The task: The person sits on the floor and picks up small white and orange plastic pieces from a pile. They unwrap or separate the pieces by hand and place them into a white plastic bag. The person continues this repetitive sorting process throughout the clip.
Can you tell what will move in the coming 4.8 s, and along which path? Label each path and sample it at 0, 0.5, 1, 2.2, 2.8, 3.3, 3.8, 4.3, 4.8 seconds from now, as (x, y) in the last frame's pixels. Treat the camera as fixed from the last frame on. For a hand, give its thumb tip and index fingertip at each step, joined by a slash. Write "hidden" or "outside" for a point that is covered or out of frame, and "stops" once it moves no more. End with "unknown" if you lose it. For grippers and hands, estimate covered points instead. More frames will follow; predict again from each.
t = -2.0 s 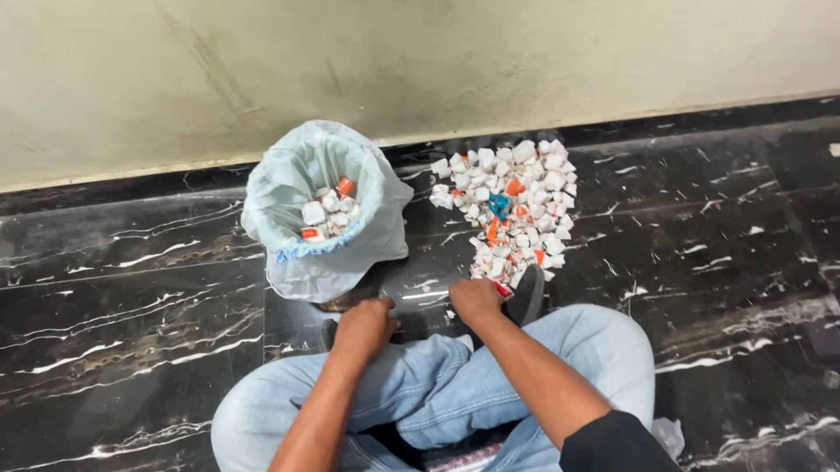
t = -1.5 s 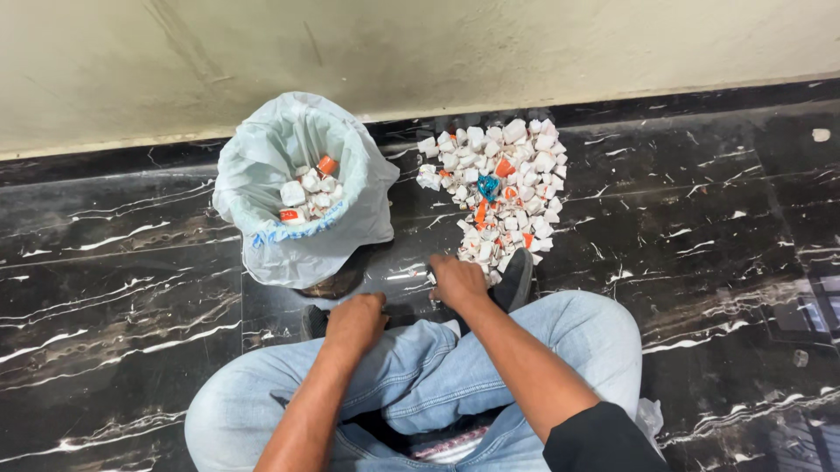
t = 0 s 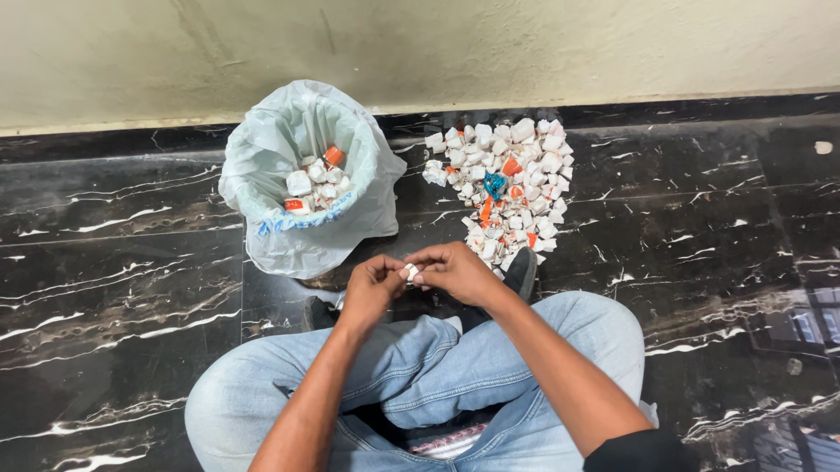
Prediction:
small white plastic piece: (411, 273) (414, 273) (411, 270) (407, 269) (405, 271) (366, 235) hidden hidden hidden
left hand: (407, 271)/(408, 273) (412, 274)/(417, 276) (406, 269)/(408, 275) (402, 266)/(400, 278) (397, 261)/(400, 288) (359, 234)/(357, 250) (326, 211)/(323, 186) (404, 302)/(389, 290) (409, 263)/(417, 259)
right hand: (416, 277)/(406, 264) (420, 266)/(416, 268) (415, 270)/(410, 261) (411, 274)/(407, 262) (415, 276)/(414, 270) (409, 285)/(410, 266) (440, 271)/(439, 260) (429, 289)/(426, 272) (417, 262)/(416, 255)

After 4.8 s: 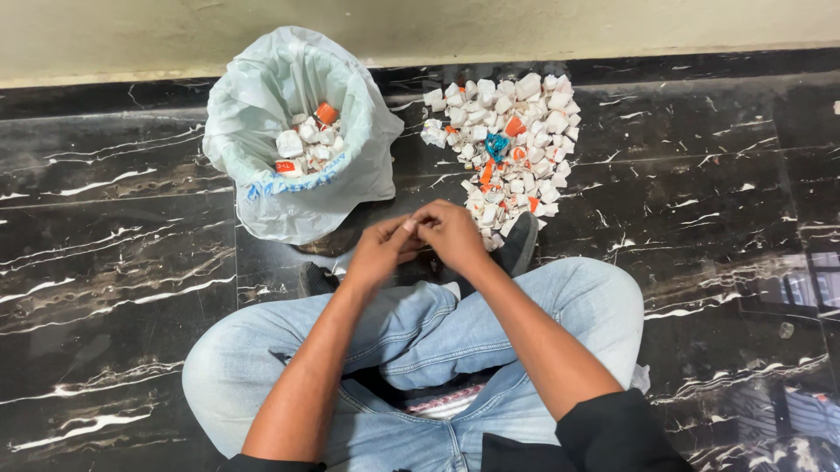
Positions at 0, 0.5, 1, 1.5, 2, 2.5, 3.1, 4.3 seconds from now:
tiny white plastic scrap: (412, 227) (399, 223) (271, 129) hidden hidden hidden hidden hidden
tiny white plastic scrap: hidden (451, 226) (435, 232) (414, 232) (399, 229) hidden hidden hidden
long red plastic strip: (481, 239) (481, 239) (481, 239) (481, 239) (481, 239) (481, 239) (443, 243) (432, 230)
left hand: (408, 227)/(417, 223) (399, 220)/(387, 235) (282, 161)/(267, 120) (414, 231)/(413, 232) (394, 221)/(400, 221) (300, 150)/(295, 116) (416, 256)/(403, 240) (399, 221)/(409, 215)
right hand: (416, 226)/(415, 219) (445, 228)/(443, 220) (435, 236)/(431, 228) (421, 234)/(416, 224) (458, 214)/(450, 196) (490, 209)/(485, 208) (454, 236)/(453, 232) (432, 226)/(427, 219)

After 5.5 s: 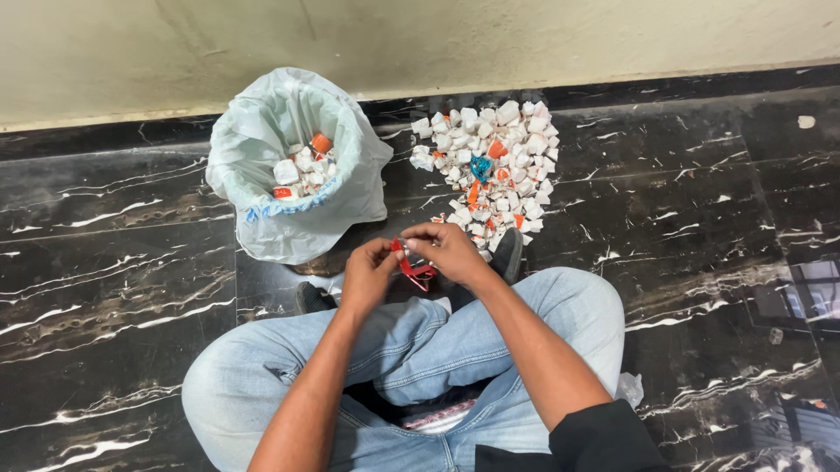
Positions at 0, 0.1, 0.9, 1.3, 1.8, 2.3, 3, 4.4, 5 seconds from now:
long red plastic strip: (404, 261) (408, 268) (388, 256) (384, 266) (400, 278) (382, 250) (278, 115) (301, 167) (301, 167)
left hand: (402, 253)/(404, 253) (405, 259)/(405, 257) (375, 236)/(384, 241) (356, 232)/(367, 237) (352, 232)/(362, 236) (361, 236)/(369, 240) (256, 126)/(251, 129) (404, 243)/(406, 246) (436, 276)/(431, 264)
right hand: (409, 245)/(402, 237) (407, 250)/(402, 244) (400, 266)/(398, 260) (407, 309)/(404, 302) (441, 336)/(437, 330) (460, 318)/(460, 314) (454, 248)/(454, 243) (451, 252)/(444, 244) (475, 234)/(470, 229)

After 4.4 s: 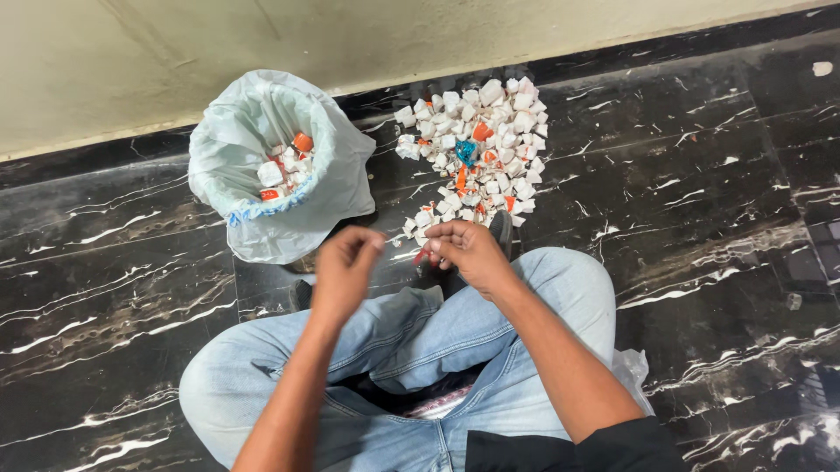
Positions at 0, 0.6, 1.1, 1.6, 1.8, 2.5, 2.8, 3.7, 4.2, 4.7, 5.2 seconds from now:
red plastic wrapper strip: (421, 257) (436, 258) (426, 268) (280, 159) (297, 165) stops
crumpled white plastic piece: hidden hidden hidden hidden hidden hidden (414, 237) (393, 251) stops
left hand: (379, 238)/(383, 241) (427, 268)/(421, 256) (417, 259)/(417, 257) (289, 169)/(280, 171) (260, 150)/(258, 136) (418, 244)/(414, 220) (407, 240)/(411, 237) (382, 250)/(386, 239) (387, 248)/(393, 249) stops
right hand: (433, 244)/(427, 236) (457, 224)/(453, 220) (453, 226)/(450, 223) (448, 233)/(445, 230) (449, 235)/(446, 231) (450, 227)/(448, 224) (450, 227)/(448, 224) (402, 262)/(391, 238) (399, 249)/(395, 241) (399, 248)/(399, 244) (398, 253)/(395, 255)

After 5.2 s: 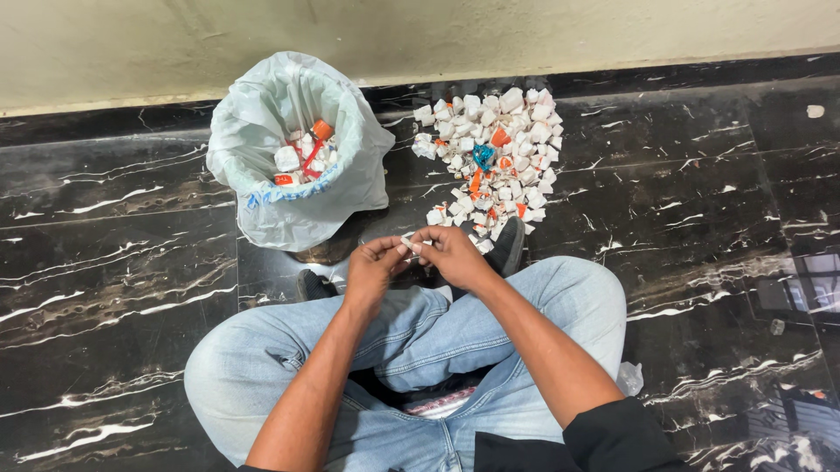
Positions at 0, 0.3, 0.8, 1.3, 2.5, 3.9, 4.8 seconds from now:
left hand: (403, 246)/(407, 240) (407, 246)/(409, 244) (399, 243)/(403, 236) (400, 246)/(389, 225) (403, 247)/(412, 256) (410, 252)/(413, 251) (402, 249)/(410, 259)
right hand: (412, 248)/(408, 249) (415, 246)/(415, 244) (408, 253)/(409, 242) (408, 259)/(406, 232) (414, 249)/(409, 241) (412, 260)/(401, 228) (414, 253)/(412, 244)

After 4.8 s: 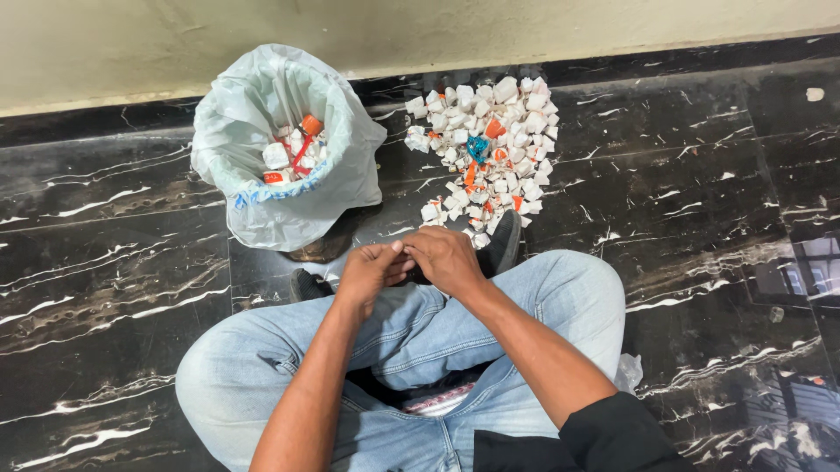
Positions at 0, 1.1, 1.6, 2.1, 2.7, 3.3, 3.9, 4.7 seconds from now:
square white plastic piece: hidden (437, 216) (420, 220) (409, 256) (314, 128) stops
small white plastic piece: hidden hidden hidden hidden (437, 230) (407, 232) (396, 239) (398, 246)
left hand: (396, 245)/(405, 256) (408, 282)/(388, 273) (402, 258)/(388, 251) (402, 257)/(407, 258) (399, 248)/(391, 239) (406, 244)/(405, 231) (393, 237)/(400, 240) (396, 240)/(400, 243)
right hand: (408, 249)/(406, 241) (431, 239)/(431, 217) (421, 222)/(423, 214) (429, 237)/(429, 225) (443, 261)/(445, 244) (411, 240)/(417, 236) (401, 242)/(391, 227) (403, 244)/(397, 233)

